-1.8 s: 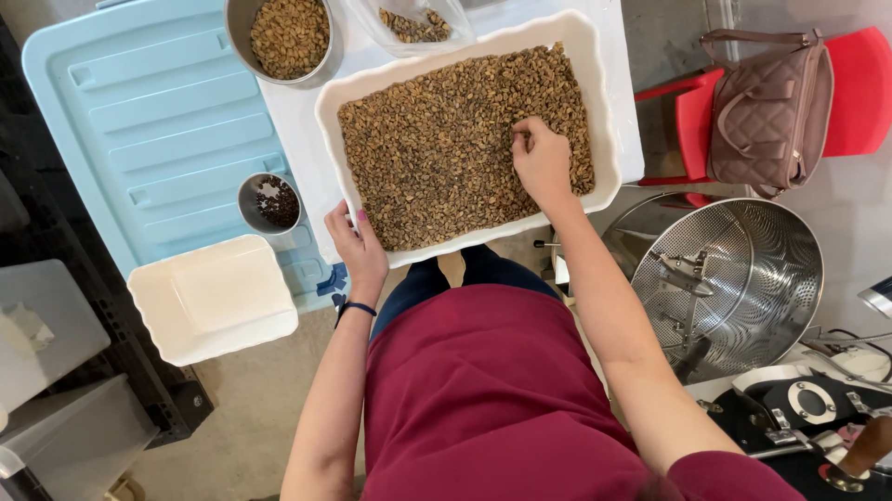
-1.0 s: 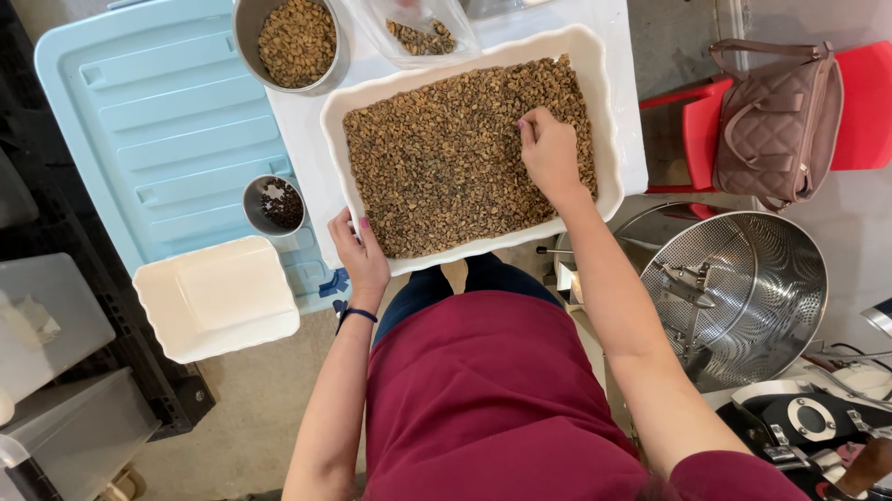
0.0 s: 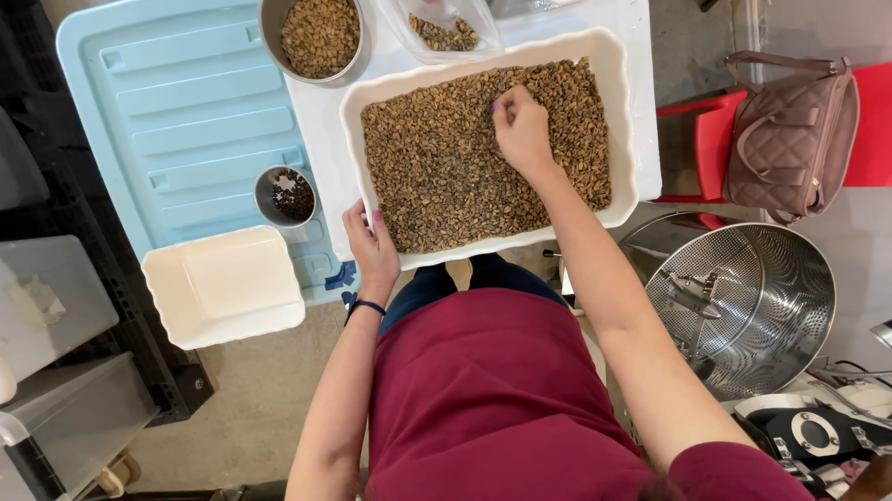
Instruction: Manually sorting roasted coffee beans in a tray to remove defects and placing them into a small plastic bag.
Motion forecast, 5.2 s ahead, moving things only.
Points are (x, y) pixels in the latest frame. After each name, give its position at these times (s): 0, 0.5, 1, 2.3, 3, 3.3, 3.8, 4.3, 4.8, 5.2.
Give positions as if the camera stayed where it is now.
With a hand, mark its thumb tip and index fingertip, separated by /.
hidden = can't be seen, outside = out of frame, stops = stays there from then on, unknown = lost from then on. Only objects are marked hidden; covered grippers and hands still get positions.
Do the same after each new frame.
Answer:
right hand: (497, 111)/(494, 110) (499, 160)/(486, 159) (483, 163)/(474, 161) (518, 199)/(506, 198) (560, 202)/(551, 199) (560, 202)/(555, 200) (549, 207)/(542, 200) (552, 198)/(547, 197) (574, 178)/(559, 179) (546, 171)/(541, 168)

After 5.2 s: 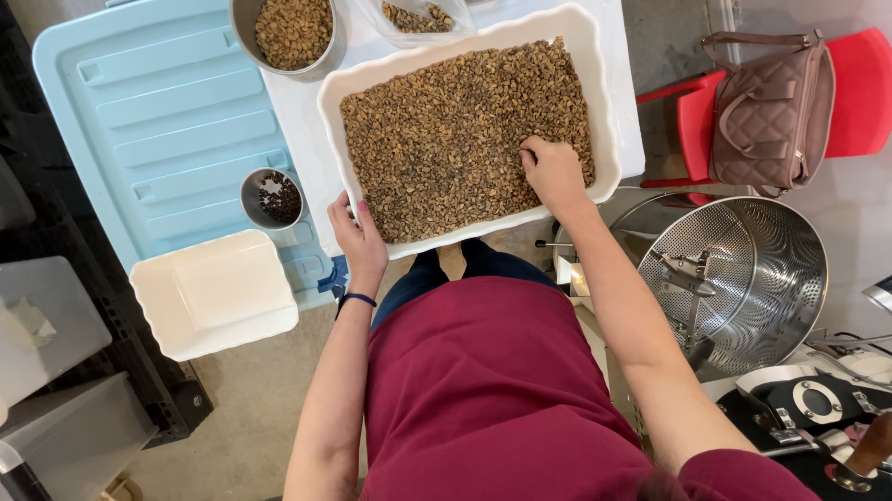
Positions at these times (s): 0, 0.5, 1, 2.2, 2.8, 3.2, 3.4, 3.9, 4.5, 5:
right hand: (527, 151)/(522, 149) (542, 150)/(532, 155) (515, 159)/(501, 157) (451, 169)/(443, 184) (428, 188)/(423, 191) (442, 170)/(438, 177) (450, 164)/(440, 175) (437, 156)/(423, 164) (381, 161)/(369, 154) (382, 157)/(377, 161)

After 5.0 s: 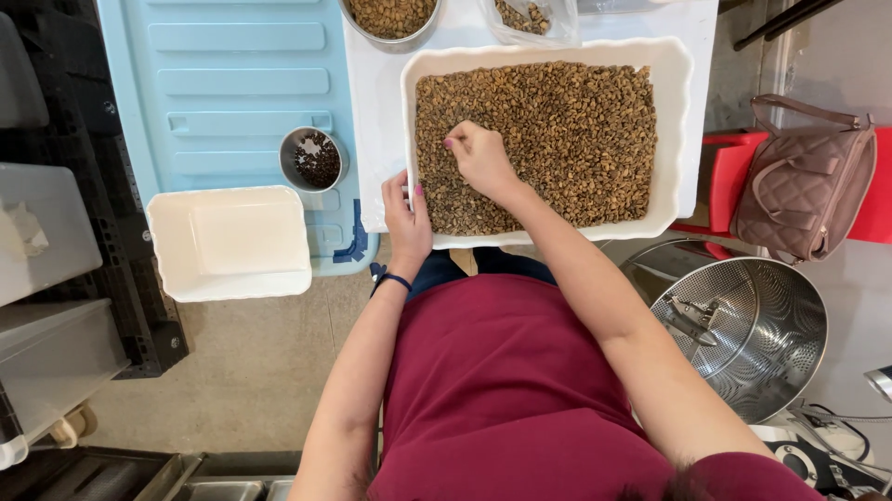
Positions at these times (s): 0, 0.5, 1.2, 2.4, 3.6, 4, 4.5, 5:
right hand: (449, 144)/(443, 147) (469, 160)/(460, 175) (451, 181)/(447, 180) (442, 198)/(434, 197) (488, 146)/(483, 161) outside (479, 134)/(476, 113) (550, 145)/(582, 125)

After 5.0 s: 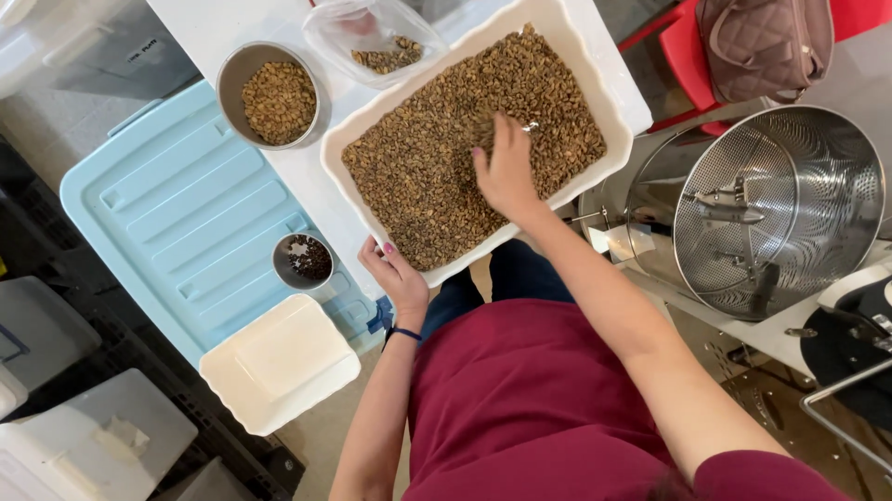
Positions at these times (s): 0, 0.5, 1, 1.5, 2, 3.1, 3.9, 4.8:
right hand: (477, 147)/(495, 113) (420, 218)/(403, 199) (525, 131)/(518, 134) (518, 140)/(518, 140) (502, 143)/(485, 147) (499, 130)/(489, 144) (460, 167)/(455, 171) (461, 159)/(461, 164)

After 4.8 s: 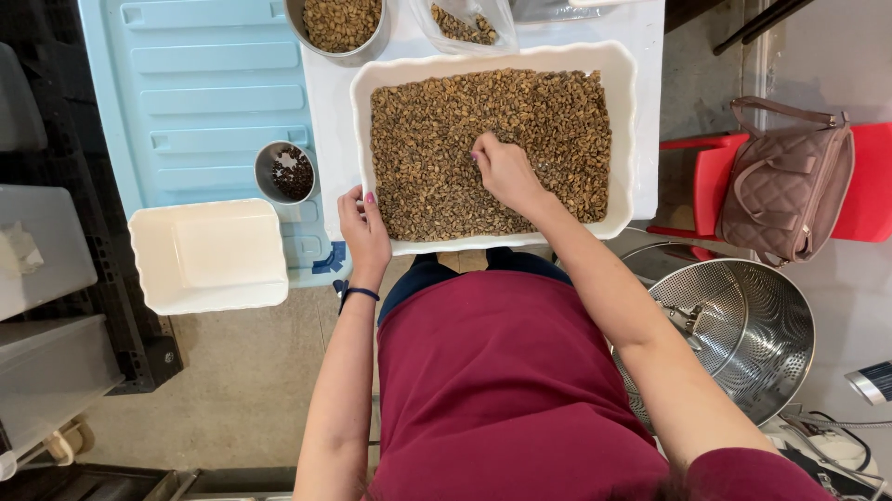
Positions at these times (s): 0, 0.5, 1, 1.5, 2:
right hand: (477, 154)/(475, 159) (463, 137)/(456, 150) (446, 147)/(435, 141) (464, 141)/(458, 146) (446, 166)/(436, 168)

